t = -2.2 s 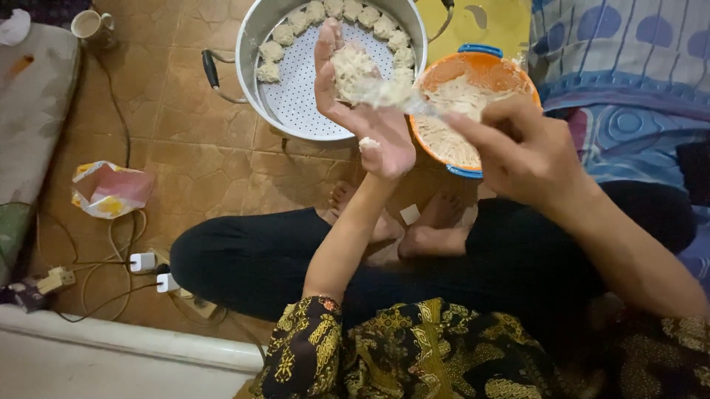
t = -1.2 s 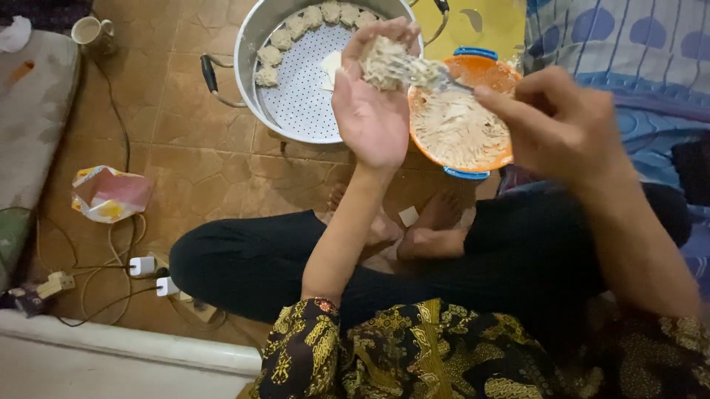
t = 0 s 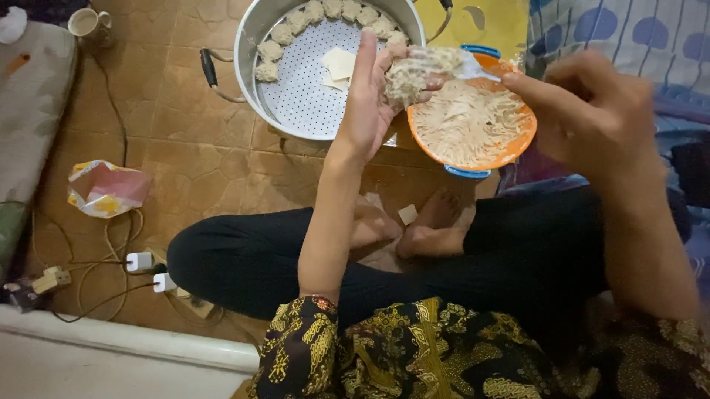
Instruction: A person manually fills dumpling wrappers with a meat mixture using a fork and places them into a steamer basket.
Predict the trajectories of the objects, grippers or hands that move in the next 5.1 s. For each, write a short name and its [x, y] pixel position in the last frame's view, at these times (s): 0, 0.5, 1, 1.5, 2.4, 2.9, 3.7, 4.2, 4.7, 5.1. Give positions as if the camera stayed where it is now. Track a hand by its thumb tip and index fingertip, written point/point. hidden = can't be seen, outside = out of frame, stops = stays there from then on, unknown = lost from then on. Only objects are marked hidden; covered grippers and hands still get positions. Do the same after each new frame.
metal fork: [472, 69] [470, 60] [460, 69] [477, 55] [448, 66] [456, 50] [476, 31] [465, 54] [476, 43] [456, 64]
meat-filled dumpling: [405, 82] [373, 41] [396, 41] [420, 44] [394, 44] [392, 49] [405, 50] [397, 52] [398, 50] [393, 45]
left hand: [365, 44]/[418, 54] [320, 42]/[359, 16] [350, 62]/[380, 10] [382, 54]/[403, 34] [351, 45]/[387, 10] [360, 51]/[385, 21] [371, 51]/[400, 21] [364, 51]/[394, 22] [360, 54]/[386, 23] [354, 58]/[377, 21]
right hand: [530, 88]/[512, 77] [528, 85]/[506, 65] [507, 88]/[495, 73] [525, 78]/[516, 58] [502, 88]/[481, 73] [516, 80]/[491, 63] [525, 62]/[513, 49] [521, 83]/[502, 65] [524, 67]/[512, 58] [506, 77]/[490, 74]

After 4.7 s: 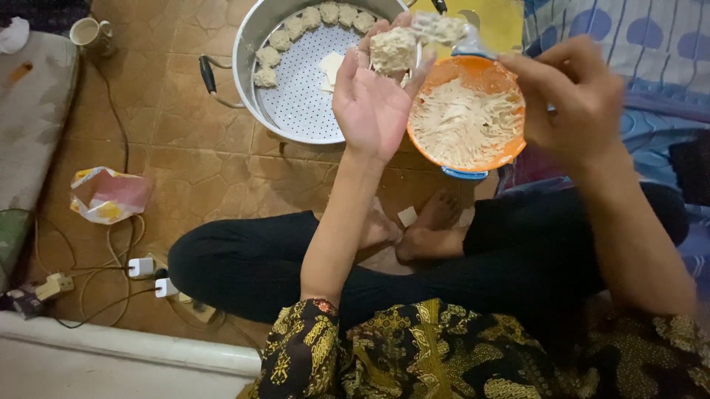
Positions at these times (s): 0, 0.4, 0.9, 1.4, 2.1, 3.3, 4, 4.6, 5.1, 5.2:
metal fork: [470, 43] [451, 65] [454, 65] [457, 63] [448, 75] [453, 68] [445, 70] [458, 57] [449, 61] [452, 50]
meat-filled dumpling: [393, 51] [388, 46] [384, 59] [380, 63] [377, 70] [377, 68] [374, 66] [380, 66] stops
left hand: [355, 56]/[380, 25] [349, 60]/[372, 22] [350, 73]/[346, 32] [351, 69]/[347, 20] [358, 66]/[354, 18] [357, 63]/[353, 17] [349, 63]/[347, 18] [353, 65]/[357, 18] stops
right hand: [518, 67]/[506, 58] [501, 77]/[485, 74] [509, 80]/[493, 70] [510, 78]/[495, 71] [509, 85]/[481, 83] [516, 79]/[485, 80] [500, 87]/[481, 80] [511, 77]/[495, 69] [510, 78]/[488, 68] [512, 75]/[490, 64]

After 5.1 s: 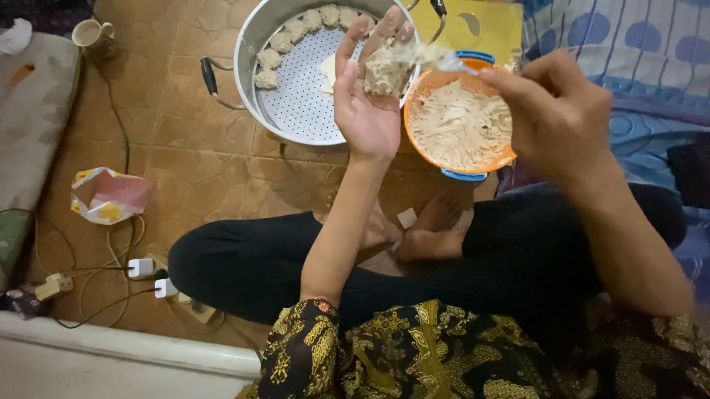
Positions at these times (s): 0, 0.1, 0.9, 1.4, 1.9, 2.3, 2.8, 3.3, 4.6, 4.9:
metal fork: [450, 62] [453, 51] [433, 80] [458, 60] [440, 81] [450, 74] [438, 83] [437, 80] [456, 63] [453, 65]
meat-filled dumpling: [385, 71] [385, 70] [371, 57] [373, 58] [371, 60] [379, 68] [384, 69] [383, 68] [375, 70] [376, 72]
left hand: [357, 67]/[363, 20] [359, 65]/[363, 20] [337, 64]/[345, 21] [338, 63]/[343, 19] [338, 65]/[345, 21] [348, 73]/[360, 27] [354, 69]/[364, 25] [359, 67]/[365, 22] [346, 81]/[349, 28] [353, 85]/[354, 30]
right hand: [511, 79]/[489, 70] [513, 76]/[491, 65] [501, 93]/[471, 84] [508, 82]/[498, 71] [509, 92]/[480, 85] [503, 88]/[487, 79] [506, 87]/[472, 85] [503, 85]/[471, 83] [507, 83]/[494, 74] [506, 85]/[492, 78]

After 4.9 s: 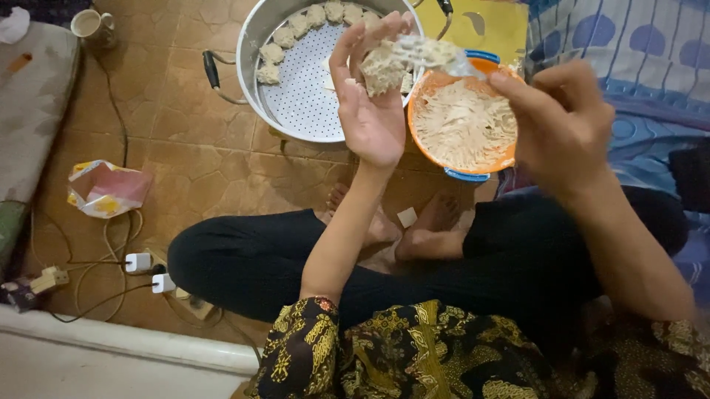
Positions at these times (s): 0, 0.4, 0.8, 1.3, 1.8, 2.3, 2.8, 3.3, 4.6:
metal fork: [458, 63] [449, 73] [457, 61] [458, 63] [471, 55] [429, 90] [449, 72] [450, 68] [463, 71]
meat-filled dumpling: [382, 69] [387, 71] [388, 74] [387, 74] [371, 67] [367, 57] [380, 56] [376, 62] [376, 71]
left hand: [357, 81]/[360, 25] [359, 80]/[363, 26] [363, 82]/[369, 26] [362, 86]/[365, 29] [346, 68]/[350, 24] [332, 66]/[333, 23] [343, 63]/[344, 20] [338, 69]/[344, 24] [345, 72]/[351, 25]
right hand: [512, 84]/[498, 77] [504, 93]/[492, 79] [515, 85]/[496, 76] [518, 85]/[500, 76] [513, 83]/[508, 70] [495, 107]/[466, 96] [520, 88]/[485, 78] [508, 87]/[489, 80] [500, 95]/[503, 79]

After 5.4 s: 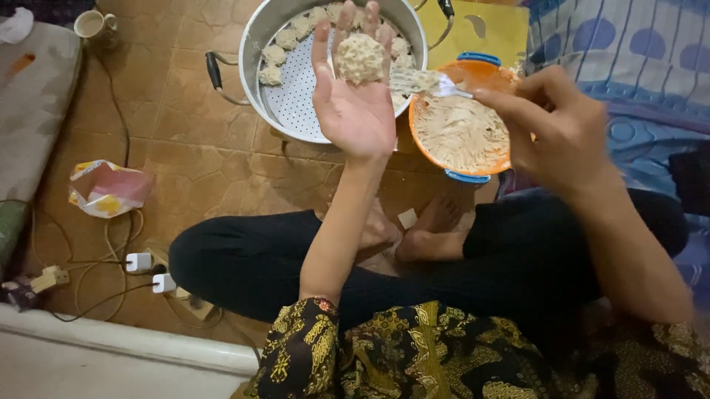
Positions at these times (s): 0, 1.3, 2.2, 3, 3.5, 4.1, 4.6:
metal fork: [446, 86] [464, 60] [469, 60] [470, 59] [460, 70] [455, 70] [513, 24]
meat-filled dumpling: [359, 59] [382, 56] [385, 58] [384, 58] [397, 62] [404, 67] [352, 61]
left hand: [327, 72]/[323, 23] [339, 79]/[356, 26] [346, 79]/[359, 21] [352, 79]/[365, 22] [362, 76]/[375, 10] [375, 68]/[383, 9] [336, 34]/[359, 43]
right hand: [502, 102]/[484, 89] [517, 82]/[499, 72] [522, 86]/[505, 72] [522, 83]/[505, 69] [501, 94]/[497, 74] [516, 90]/[494, 75] [567, 52]/[552, 38]

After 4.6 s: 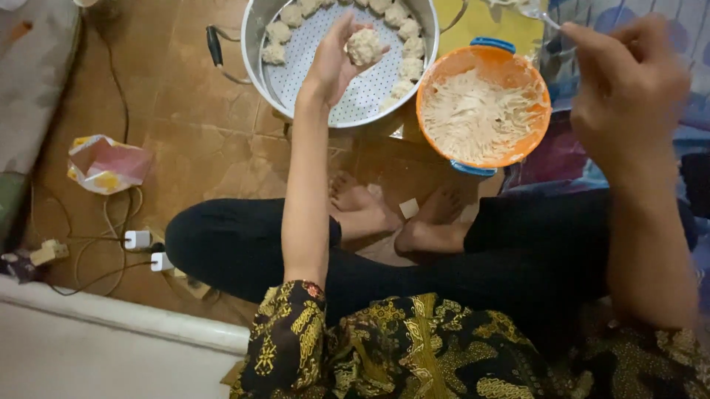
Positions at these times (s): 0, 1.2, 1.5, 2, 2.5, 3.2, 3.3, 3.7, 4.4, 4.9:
metal fork: [532, 11] [530, 33] [527, 35] [523, 35] stops
meat-filled dumpling: [363, 47] hidden hidden [391, 96] [379, 97] [380, 97] [375, 99] [360, 98] hidden hidden
meat-filled dumpling: [389, 103] [389, 103] [389, 103] [389, 103] [389, 103] [383, 107] [380, 107] [371, 107] [372, 106] [380, 104]
left hand: [347, 16]/[371, 28] [379, 105]/[387, 65] [367, 94]/[381, 75] [383, 112]/[394, 70] [375, 111]/[381, 67] [372, 111]/[384, 90] [367, 114]/[383, 94] [355, 113]/[367, 92] [369, 123]/[372, 102] [383, 116]/[374, 100]
right hand: [588, 42]/[574, 27] [582, 63]/[570, 47] [579, 65]/[565, 52] [575, 64]/[562, 51] stops

